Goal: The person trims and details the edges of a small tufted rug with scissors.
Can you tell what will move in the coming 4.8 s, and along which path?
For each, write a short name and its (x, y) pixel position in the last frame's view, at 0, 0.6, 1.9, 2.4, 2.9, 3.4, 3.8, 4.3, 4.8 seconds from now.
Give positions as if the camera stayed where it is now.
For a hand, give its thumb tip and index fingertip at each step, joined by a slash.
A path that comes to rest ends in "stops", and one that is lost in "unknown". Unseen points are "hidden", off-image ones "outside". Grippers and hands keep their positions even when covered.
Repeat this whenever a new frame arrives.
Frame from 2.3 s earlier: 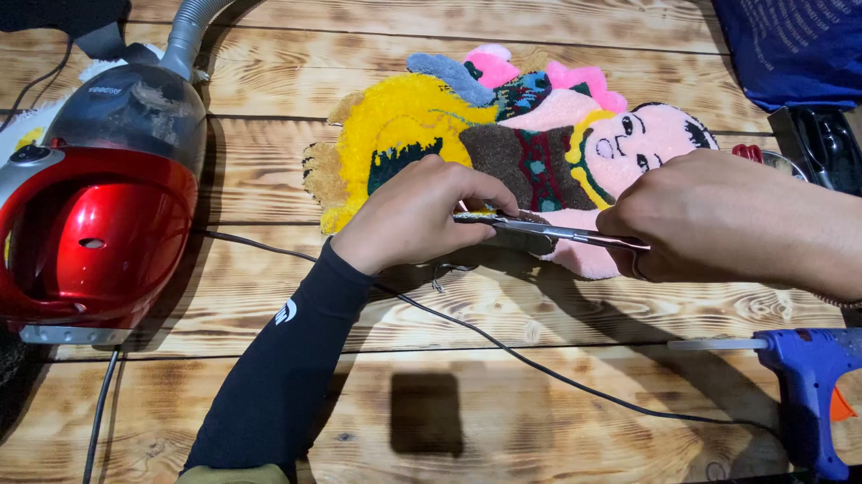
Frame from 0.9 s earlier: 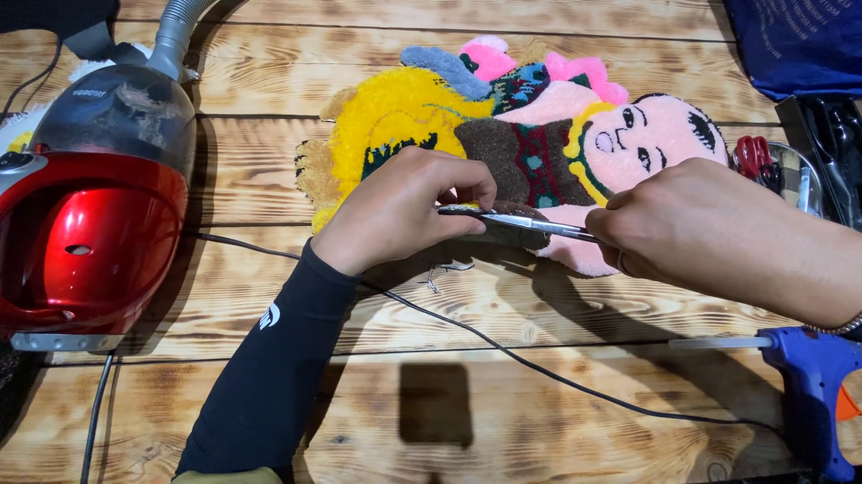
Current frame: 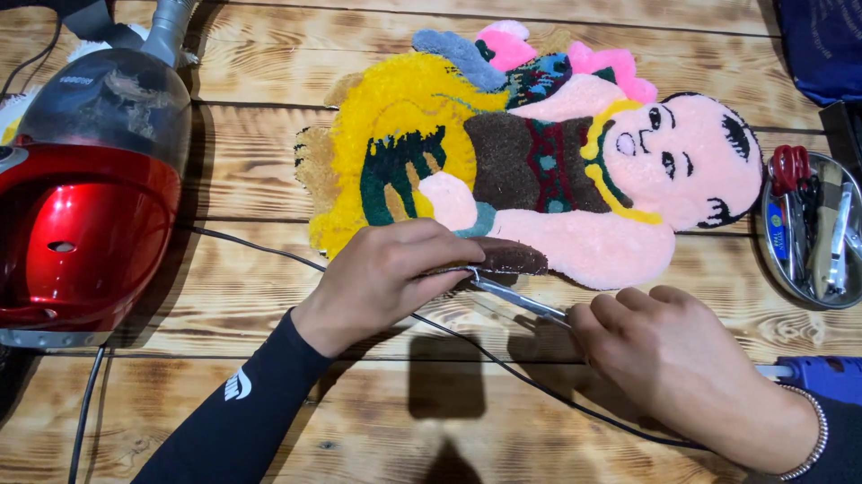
silver metal scissors: (541, 309) (555, 329) (563, 303) (563, 304) (558, 302) (554, 303) (559, 303) (551, 309) (544, 322)
colorful tufted rug depicting a child: (515, 159) (512, 153) (489, 161) (483, 162) (481, 162) (479, 160) (480, 159) (483, 160) (496, 153)
left hand: (461, 281)/(475, 257) (447, 279)/(460, 263) (448, 280)/(457, 267) (447, 279)/(456, 267) (447, 279)/(456, 267) (448, 281)/(455, 265) (447, 277)/(455, 264) (449, 274)/(467, 258) (446, 282)/(462, 262)
right hand: (602, 354)/(602, 328) (565, 387)/(628, 354) (578, 357)/(637, 347) (578, 358)/(640, 349) (575, 351)/(636, 339) (566, 348)/(631, 338) (575, 356)/(636, 344) (554, 356)/(616, 344) (552, 380)/(602, 371)

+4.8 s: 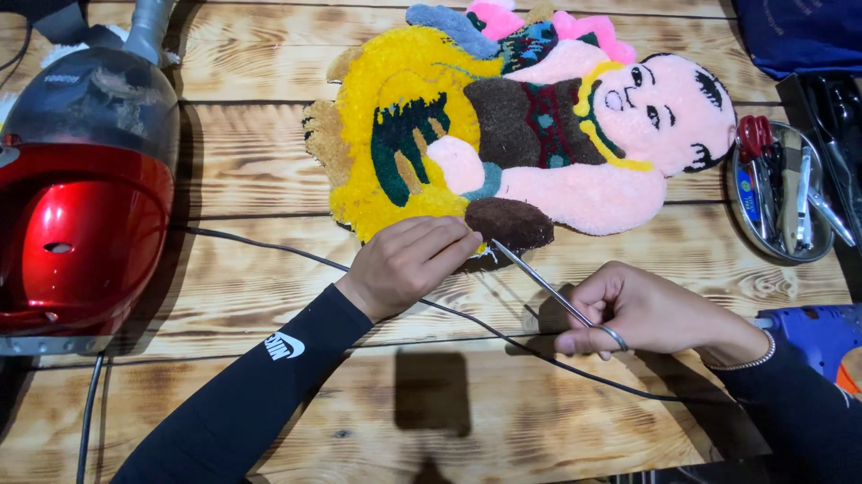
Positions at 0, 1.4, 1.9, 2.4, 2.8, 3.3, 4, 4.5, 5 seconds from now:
silver metal scissors: (554, 293) (511, 295) (500, 281) (498, 282) (497, 282) (496, 290) (494, 283) stops
colorful tufted rug depicting a child: (504, 125) (472, 94) (471, 88) stops
left hand: (458, 256)/(474, 236) (484, 218)/(487, 207) (485, 221)/(487, 211) (485, 223)/(484, 216) (483, 221)/(484, 213) (478, 227)/(495, 210) (479, 227)/(489, 212) stops
right hand: (564, 348)/(613, 336) (492, 338)/(495, 353) (480, 308)/(477, 333) (475, 301)/(480, 329) (476, 303)/(478, 334) (469, 327)/(469, 339) (470, 311)/(469, 333) (462, 304)/(463, 329) (463, 305)/(466, 329)

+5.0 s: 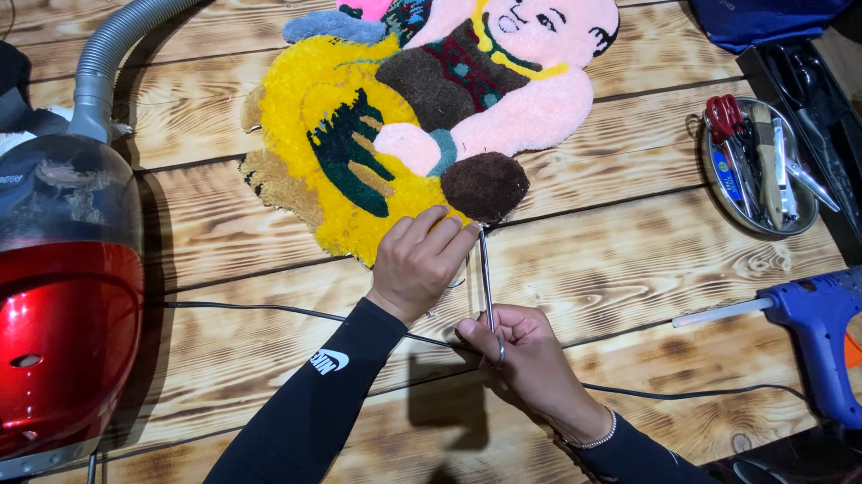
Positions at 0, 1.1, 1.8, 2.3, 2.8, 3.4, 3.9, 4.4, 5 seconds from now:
silver metal scissors: (488, 293) (488, 295) (487, 291) (489, 291) (505, 290) (517, 283) (523, 279) (519, 274) (518, 274)
right hand: (465, 326)/(473, 351) (470, 320)/(473, 344) (468, 319)/(470, 341) (469, 317)/(470, 340) (493, 321)/(498, 339) (504, 318)/(516, 339) (516, 320)/(545, 334) (513, 313)/(543, 330) (518, 313)/(540, 326)

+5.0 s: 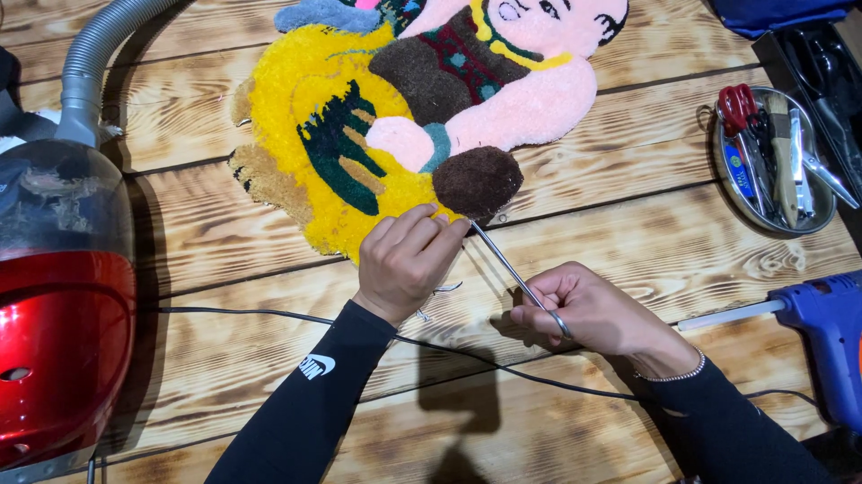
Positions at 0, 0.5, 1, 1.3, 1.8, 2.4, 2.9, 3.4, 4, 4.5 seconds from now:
silver metal scissors: (517, 278) (517, 278) (515, 278) (513, 279) (508, 278) (557, 199) (539, 182) (584, 170) (467, 211) (446, 206)
left hand: (457, 232)/(464, 222) (453, 224)/(454, 221) (456, 229)/(456, 221) (456, 231)/(454, 219) (455, 231)/(455, 218) (454, 217)/(444, 190) (458, 217)/(448, 191) (457, 224)/(451, 199) stops
right hand: (516, 319)/(539, 332) (512, 319)/(541, 334) (510, 315)/(542, 331) (507, 321)/(541, 335) (500, 316)/(529, 333) (500, 233)/(496, 225) (479, 209)/(489, 197) (514, 188)/(533, 183) (492, 235)/(487, 214) (486, 219)/(482, 191)

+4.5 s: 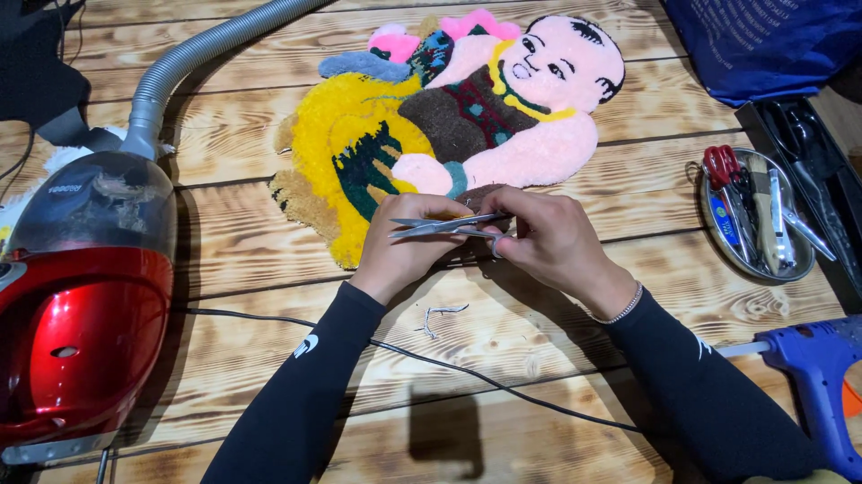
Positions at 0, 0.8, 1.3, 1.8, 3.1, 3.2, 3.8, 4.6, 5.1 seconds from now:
silver metal scissors: (458, 225) (515, 124) (551, 225) (546, 240) (531, 247) (535, 250) (535, 223) (520, 171) (564, 143)
left hand: (470, 234)/(466, 217) (469, 225)/(476, 193) (476, 247)/(467, 223) (466, 277)/(455, 260) (481, 279)/(442, 205) (478, 275)/(444, 203) (454, 302)/(430, 205) (384, 300)/(415, 244) (437, 286)/(437, 231)
right hand: (493, 239)/(491, 213) (496, 166)/(511, 166) (536, 283)/(545, 282) (536, 282)/(536, 288) (524, 293)/(526, 297) (528, 293)/(526, 296) (521, 269)/(529, 268) (508, 208)/(521, 204) (524, 177)/(524, 178)

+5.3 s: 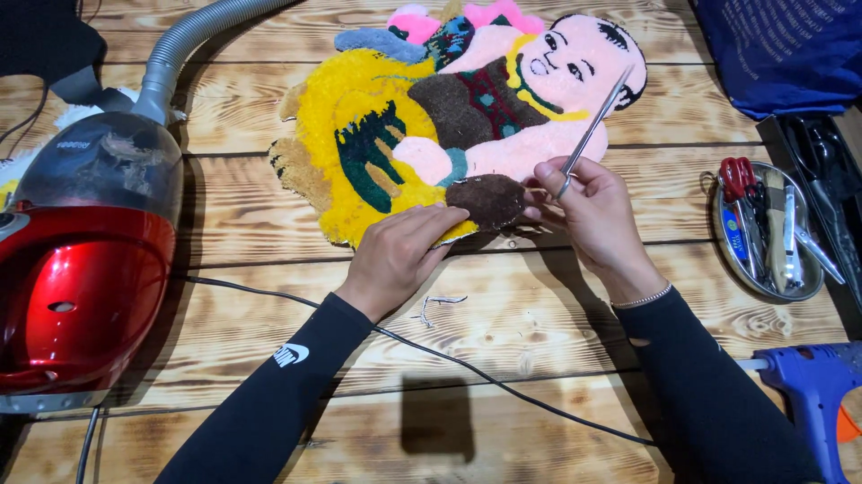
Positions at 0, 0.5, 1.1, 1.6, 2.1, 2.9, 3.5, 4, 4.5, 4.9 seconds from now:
silver metal scissors: (591, 129) (535, 272) (531, 291) (524, 311) (526, 322) (486, 338) (516, 298) (534, 261) stops
left hand: (449, 248)/(460, 212) (462, 236)/(466, 212) (454, 245)/(476, 225) (448, 271)/(468, 244) (446, 282)/(465, 262) (449, 284)/(460, 261) (461, 226)/(467, 195) (470, 222)/(482, 202) stops
right hand: (548, 170)/(544, 170) (557, 322)/(563, 289) (535, 347)/(561, 347) (531, 359)/(545, 368) (526, 365)/(540, 378) (480, 371)/(494, 400) (510, 344)/(534, 339) (547, 313)/(564, 290) (540, 311)/(565, 291) (540, 308)/(567, 295)

